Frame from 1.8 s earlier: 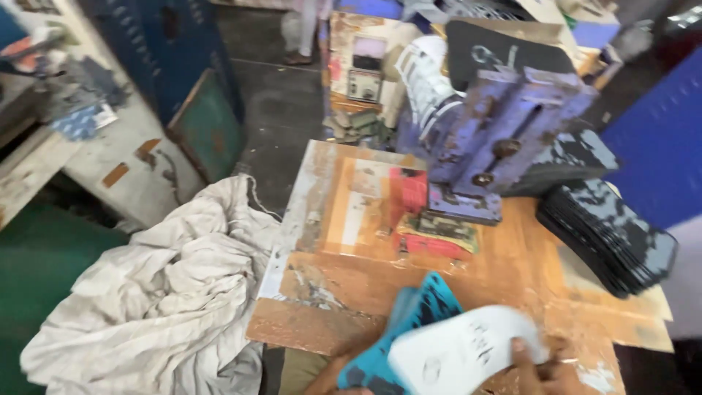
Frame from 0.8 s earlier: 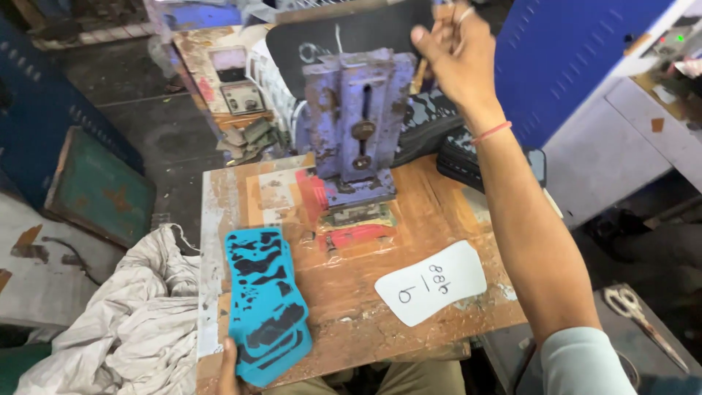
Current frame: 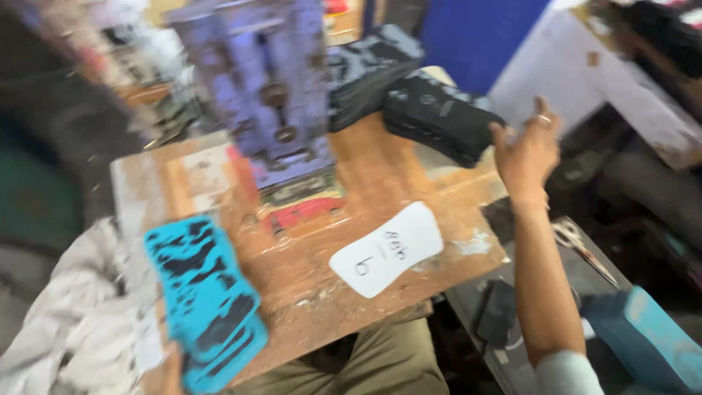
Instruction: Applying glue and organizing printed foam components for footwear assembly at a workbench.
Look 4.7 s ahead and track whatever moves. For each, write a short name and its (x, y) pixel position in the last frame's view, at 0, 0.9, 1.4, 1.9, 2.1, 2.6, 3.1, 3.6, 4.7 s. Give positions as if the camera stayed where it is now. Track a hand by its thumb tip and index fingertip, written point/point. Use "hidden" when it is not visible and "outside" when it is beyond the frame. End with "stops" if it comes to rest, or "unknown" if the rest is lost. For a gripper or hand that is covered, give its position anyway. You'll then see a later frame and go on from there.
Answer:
stack of teal printed foam pieces: (208, 301) (257, 290) (285, 296) (269, 298) (286, 313) (299, 283) (309, 282) (310, 282) (308, 275)
left hand: (192, 341)/(208, 325) (192, 347)/(153, 280) (261, 340)/(183, 276) (262, 333)/(218, 282) (275, 333)/(234, 283) (293, 326)/(238, 264) (302, 329)/(239, 265) (299, 326)/(243, 267) (258, 334)/(242, 261)
right hand: (491, 127)/(527, 106) (307, 319)/(282, 260) (318, 316)/(310, 232) (317, 314)/(308, 240) (331, 320)/(327, 241) (357, 268)/(352, 232) (359, 242)/(357, 234) (353, 239)/(350, 229) (380, 277)/(380, 270)

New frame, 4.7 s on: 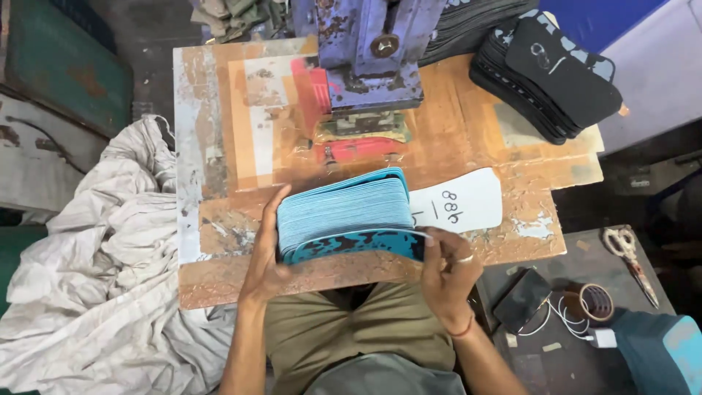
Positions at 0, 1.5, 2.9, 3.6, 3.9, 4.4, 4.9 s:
stack of teal printed foam pieces: (346, 219) (539, 154) (543, 32) stops
teal foam piece with white numbered back: (450, 204) (461, 210) (453, 215) (410, 210) (412, 216) (427, 222) (460, 223)
stack of teal printed foam pieces: (671, 353) (671, 353) (671, 353) (669, 355) (670, 360) (660, 372) outside
left hand: (293, 267)/(286, 189) (448, 241)/(443, 187) (442, 248)/(436, 201) (409, 246)/(405, 206) (409, 250)/(406, 210) (427, 257)/(425, 216) (464, 272)/(449, 210)
right hand: (424, 242)/(426, 234) (618, 151)/(598, 140) (650, 81)/(645, 78) (683, 377)/(652, 382) (683, 372)/(670, 388) (652, 383)/(628, 390) outside

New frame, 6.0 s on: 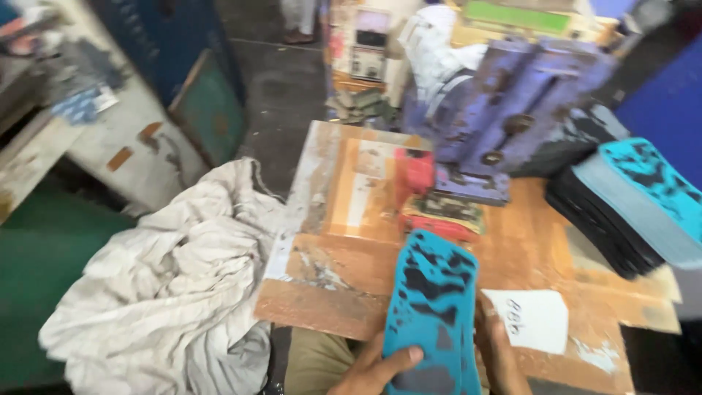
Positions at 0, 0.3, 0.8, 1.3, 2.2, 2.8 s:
stack of teal printed foam pieces: (432, 316) (411, 281) (424, 348) (429, 360) (444, 318) (641, 283)
left hand: (417, 357)/(423, 318) (412, 327)/(393, 281) (386, 319)/(391, 267) (380, 371)/(387, 291) (393, 334)/(389, 273) (414, 316)/(412, 282)
right hand: (482, 335)/(463, 308) (487, 337)/(474, 321) (471, 378)/(460, 339) (469, 382)/(467, 323) (455, 355)/(473, 296) (661, 293)/(646, 296)

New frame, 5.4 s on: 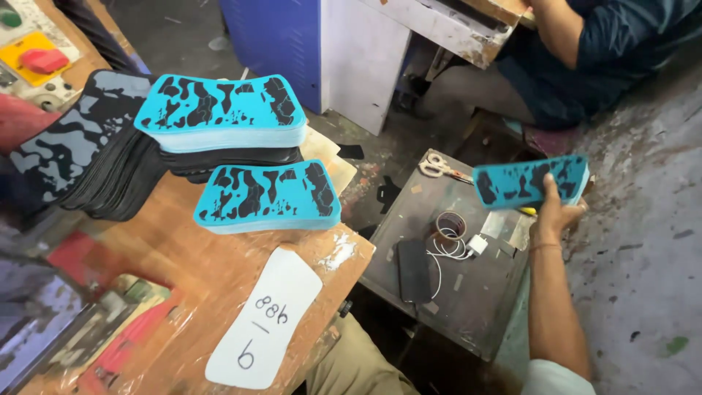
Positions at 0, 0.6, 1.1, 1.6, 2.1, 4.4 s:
stack of teal printed foam pieces: (531, 182) outside outside outside outside (257, 128)
right hand: (544, 177)/(574, 186) outside/(203, 382) outside/(238, 385) outside outside (376, 114)/(311, 108)

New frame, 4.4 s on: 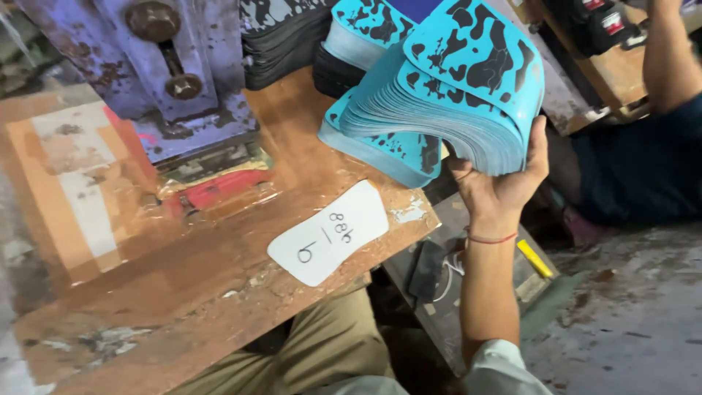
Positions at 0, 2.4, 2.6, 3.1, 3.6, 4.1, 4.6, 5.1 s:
stack of teal printed foam pieces: (461, 82) (401, 131) stops
single teal printed foam piece: hidden (249, 225) (235, 177) stops
right hand: (551, 121)/(498, 92) (238, 316)/(223, 260) (212, 257)/(207, 200) (194, 256)/(189, 209) (298, 265)/(294, 231) (298, 269)/(301, 242) (299, 269)/(301, 242) (288, 279)/(285, 238)

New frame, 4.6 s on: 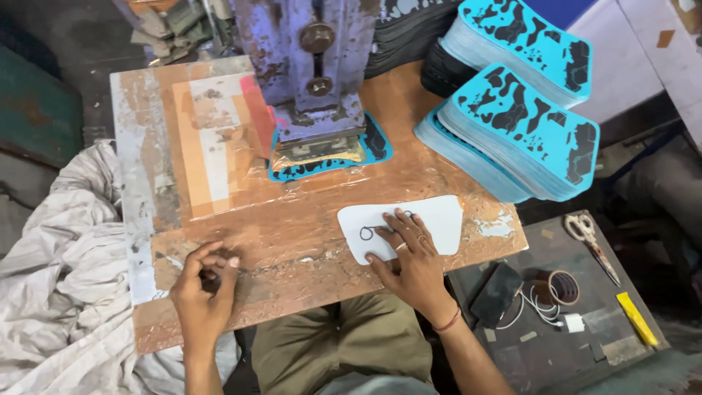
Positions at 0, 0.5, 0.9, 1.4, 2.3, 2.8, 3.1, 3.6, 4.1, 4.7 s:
teal foam piece with white numbered back: (400, 228) (379, 225) (378, 231) (373, 233) (454, 277) (404, 241) (400, 241) (417, 239) (576, 141) hidden
single teal printed foam piece: (330, 151) (330, 151) (330, 154) (273, 214) (252, 228) (237, 268) (237, 268) (251, 265) (321, 276) (533, 145)
left hand: (233, 261)/(218, 244) (227, 249)/(205, 225) (279, 176)/(265, 156) (227, 251)/(224, 232) (199, 268)/(200, 261) (232, 345)/(189, 299) unknown
right hand: (370, 256)/(377, 230) (358, 263)/(363, 222) (360, 264)/(365, 227) (359, 267)/(365, 230) (471, 269)/(484, 253) (421, 216)/(435, 190) (424, 216)/(435, 194) (430, 217)/(437, 196) (579, 118)/(599, 92) (580, 168)/(596, 148)

